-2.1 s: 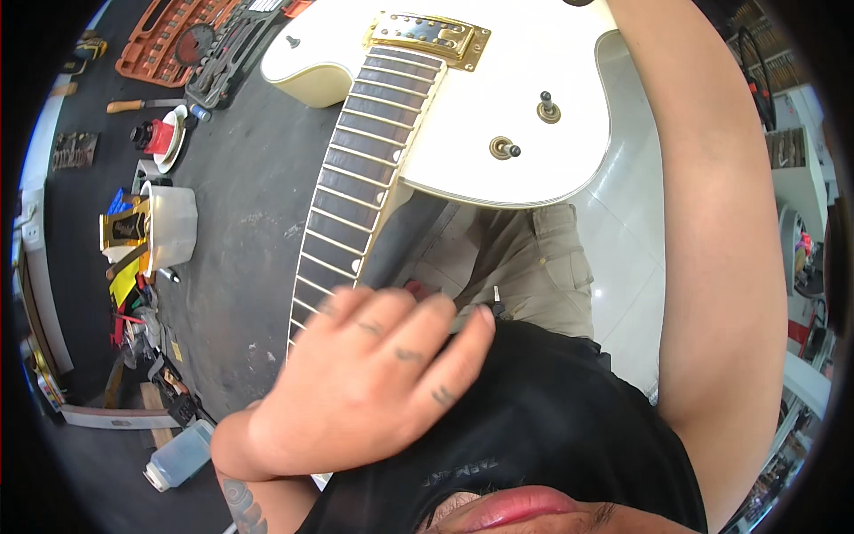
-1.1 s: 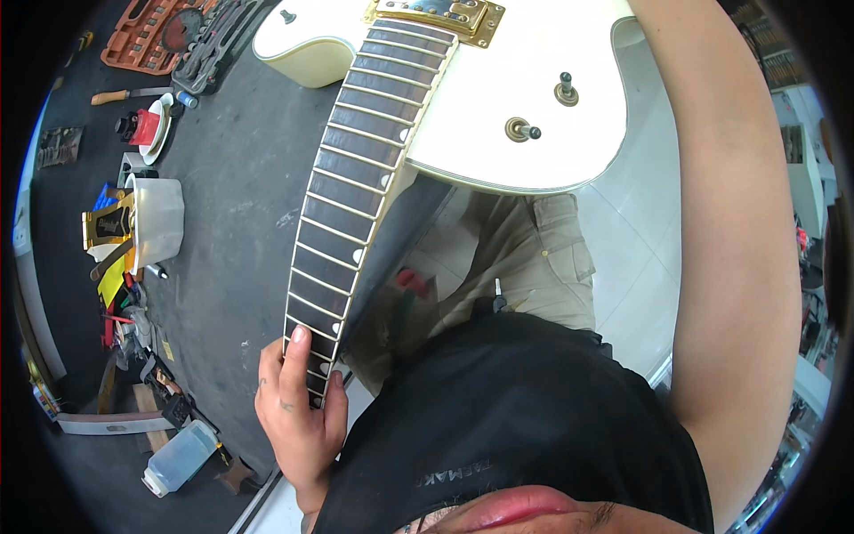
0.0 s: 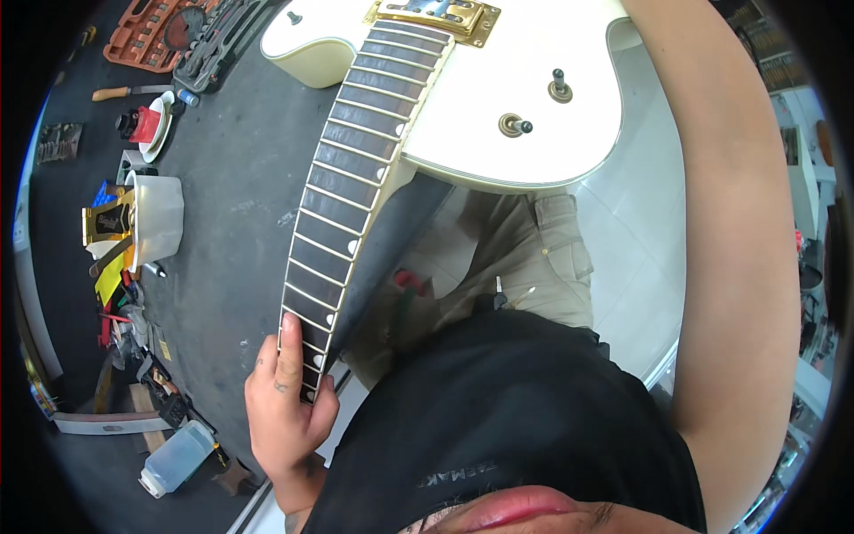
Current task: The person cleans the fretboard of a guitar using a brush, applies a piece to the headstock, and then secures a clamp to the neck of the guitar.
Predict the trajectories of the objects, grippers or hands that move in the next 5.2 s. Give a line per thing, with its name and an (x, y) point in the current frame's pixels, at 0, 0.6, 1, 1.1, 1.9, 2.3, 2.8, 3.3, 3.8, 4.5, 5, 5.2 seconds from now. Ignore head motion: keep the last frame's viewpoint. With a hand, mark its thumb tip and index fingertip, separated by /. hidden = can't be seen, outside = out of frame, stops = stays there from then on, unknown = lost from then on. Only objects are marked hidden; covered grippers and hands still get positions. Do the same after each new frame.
white hollow-body guitar: (395, 64) (408, 58) (404, 60) (410, 57) (404, 57) (398, 54) (395, 32) (351, 71) (357, 18) stops
left hand: (321, 380)/(292, 305) (326, 386)/(297, 312) (341, 386)/(297, 317) (340, 385)/(298, 316) (313, 385)/(295, 313) (308, 372)/(290, 303) (256, 351)/(240, 269) (235, 328)/(222, 246) (270, 353)/(246, 325) (328, 325)/(309, 300) (318, 315)/(310, 297) (311, 309)/(303, 292)
right hand: outside outside outside outside outside outside outside (247, 95)/(248, 45) (311, 344)/(278, 315) (342, 294)/(337, 290) (376, 319)/(363, 321) (426, 303)/(417, 288)

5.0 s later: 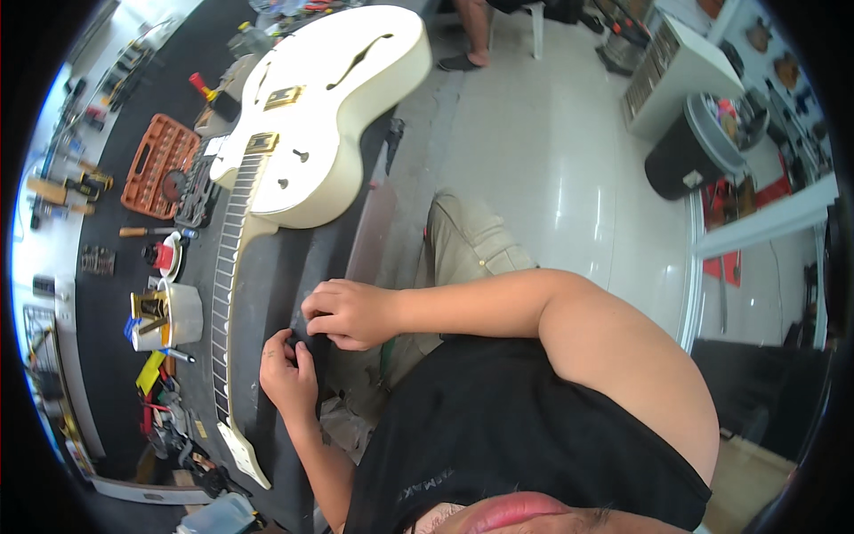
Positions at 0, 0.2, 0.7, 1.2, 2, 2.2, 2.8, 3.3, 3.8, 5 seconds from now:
left hand: (298, 348)/(289, 335) (294, 347)/(286, 336) (298, 314)/(291, 314) (303, 296)/(292, 309) (301, 301)/(288, 315) (302, 307)/(290, 319) (317, 289)/(300, 293) (295, 314)/(290, 309) (289, 336)/(282, 332) (469, 277)/(469, 266)
right hand: (334, 337)/(320, 334) (389, 334)/(378, 326) (423, 302)/(426, 296) (430, 283)/(417, 288) (435, 289)/(432, 292) (442, 290)/(436, 292) (420, 249)/(417, 239) (459, 270)/(465, 260) (464, 270)/(466, 260) (449, 288)/(454, 287)

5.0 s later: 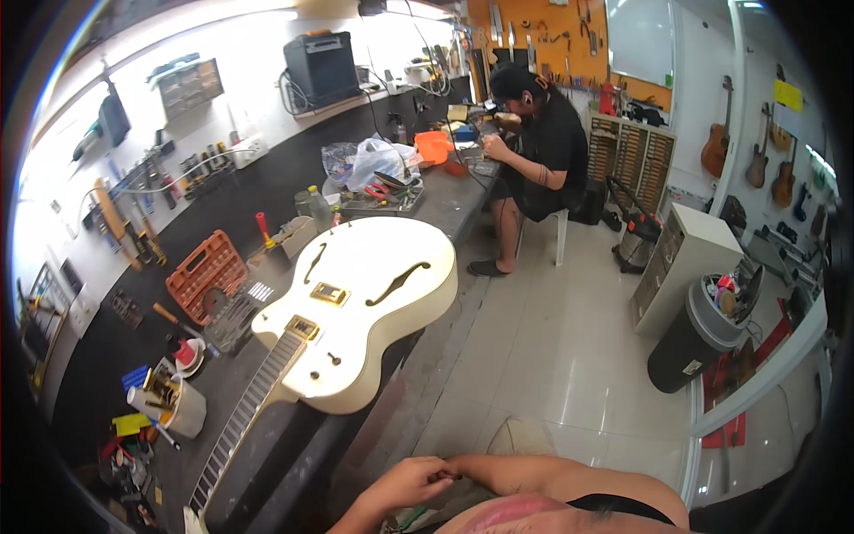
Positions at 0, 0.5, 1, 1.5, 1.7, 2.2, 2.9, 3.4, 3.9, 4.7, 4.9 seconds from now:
left hand: (444, 483)/(445, 474) (506, 379)/(494, 384) (568, 242)/(563, 247) (567, 171)/(565, 174) (574, 162)/(571, 167) (583, 125)/(582, 129) (565, 84)/(563, 85) (550, 54)/(547, 52) (482, 14)/(478, 16) outside outside
right hand: (431, 484)/(436, 483) (491, 437)/(493, 437) (585, 368)/(588, 378) (607, 278)/(610, 287) (615, 261)/(618, 271) (611, 231)/(611, 236) (568, 167)/(570, 171) (516, 108)/(518, 110) (448, 18)/(449, 20) outside outside

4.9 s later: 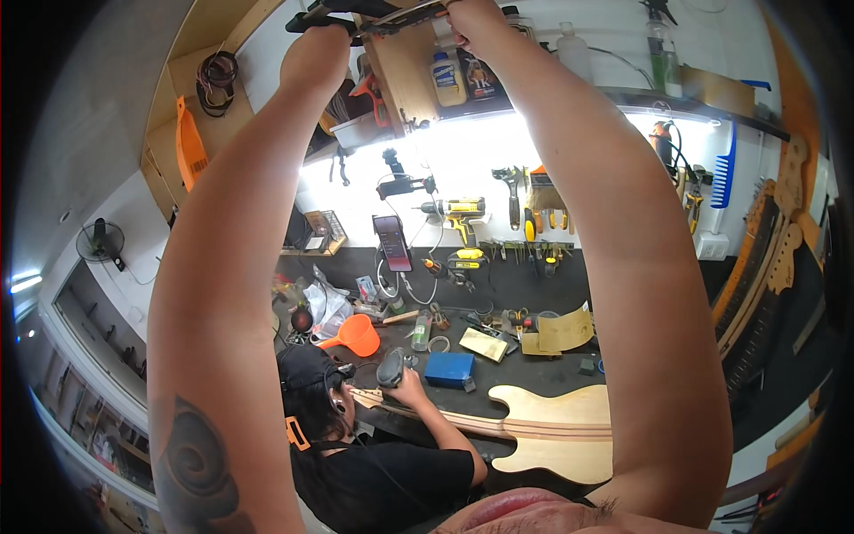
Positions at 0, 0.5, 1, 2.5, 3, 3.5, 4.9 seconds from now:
black and orange bar clamp: (371, 16) (371, 20) (371, 21) (227, 485) (224, 505) (237, 483) (189, 342)
left hand: (339, 47)/(335, 49) (345, 51)/(345, 47) (345, 47)/(347, 40) (224, 497)/(227, 499) (226, 525)/(237, 529) (244, 508)/(258, 513) (186, 345)/(193, 345)
right hand: (452, 4)/(452, 10) (455, 7)/(454, 11) (456, 9)/(454, 12) (232, 506)/(242, 495) (224, 520)/(231, 527) (227, 497)/(236, 505) (219, 366)/(224, 368)

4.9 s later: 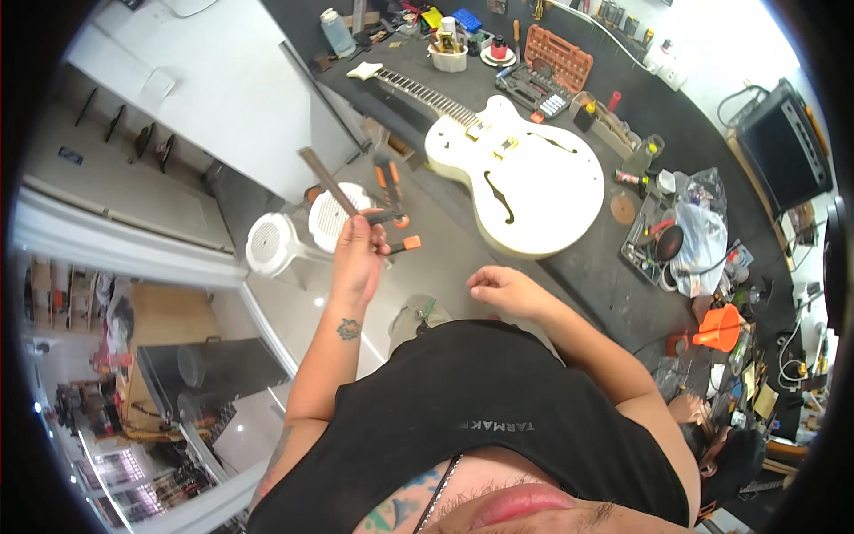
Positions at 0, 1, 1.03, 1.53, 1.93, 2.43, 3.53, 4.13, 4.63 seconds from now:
white hollow-body guitar: (470, 124) (473, 136) (477, 136) (518, 150) (527, 155) (530, 149) (531, 143) stops
black and orange bar clamp: (367, 203) (415, 62) (418, 65) (421, 88) (437, 103) (447, 99) (440, 95) (445, 96) (452, 92)
left hand: (359, 216)/(380, 213) (404, 66)/(427, 75) (404, 68)/(427, 76) (409, 92)/(427, 96) (423, 107)/(437, 110) (436, 107)/(446, 110) (439, 99)/(440, 106) (445, 96)/(444, 105) (453, 92)/(457, 100)
right hand: (478, 291)/(474, 283) (442, 174)/(436, 169) (442, 171)/(437, 167) (456, 166)/(462, 166) (460, 169)/(466, 164) (460, 167)/(468, 165) (458, 163)/(466, 163) stops

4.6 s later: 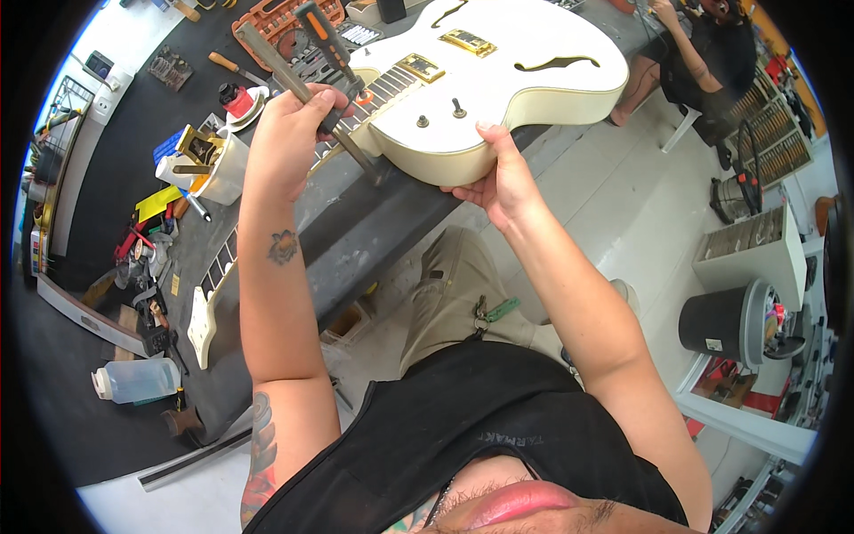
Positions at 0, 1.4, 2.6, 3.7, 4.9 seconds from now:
white hollow-body guitar: (398, 80) (403, 79) (412, 75) (408, 82) (414, 85)
black and orange bar clamp: (324, 100) (328, 100) (314, 84) (343, 77) (347, 86)
left hand: (329, 93)/(345, 99) (334, 103)/(344, 102) (309, 68)/(317, 72) (339, 81)/(350, 73) (342, 92)/(355, 77)
right hand: (484, 124)/(455, 143) (494, 123)/(460, 138) (516, 111)/(469, 128) (512, 116)/(471, 130) (365, 31)/(345, 9)

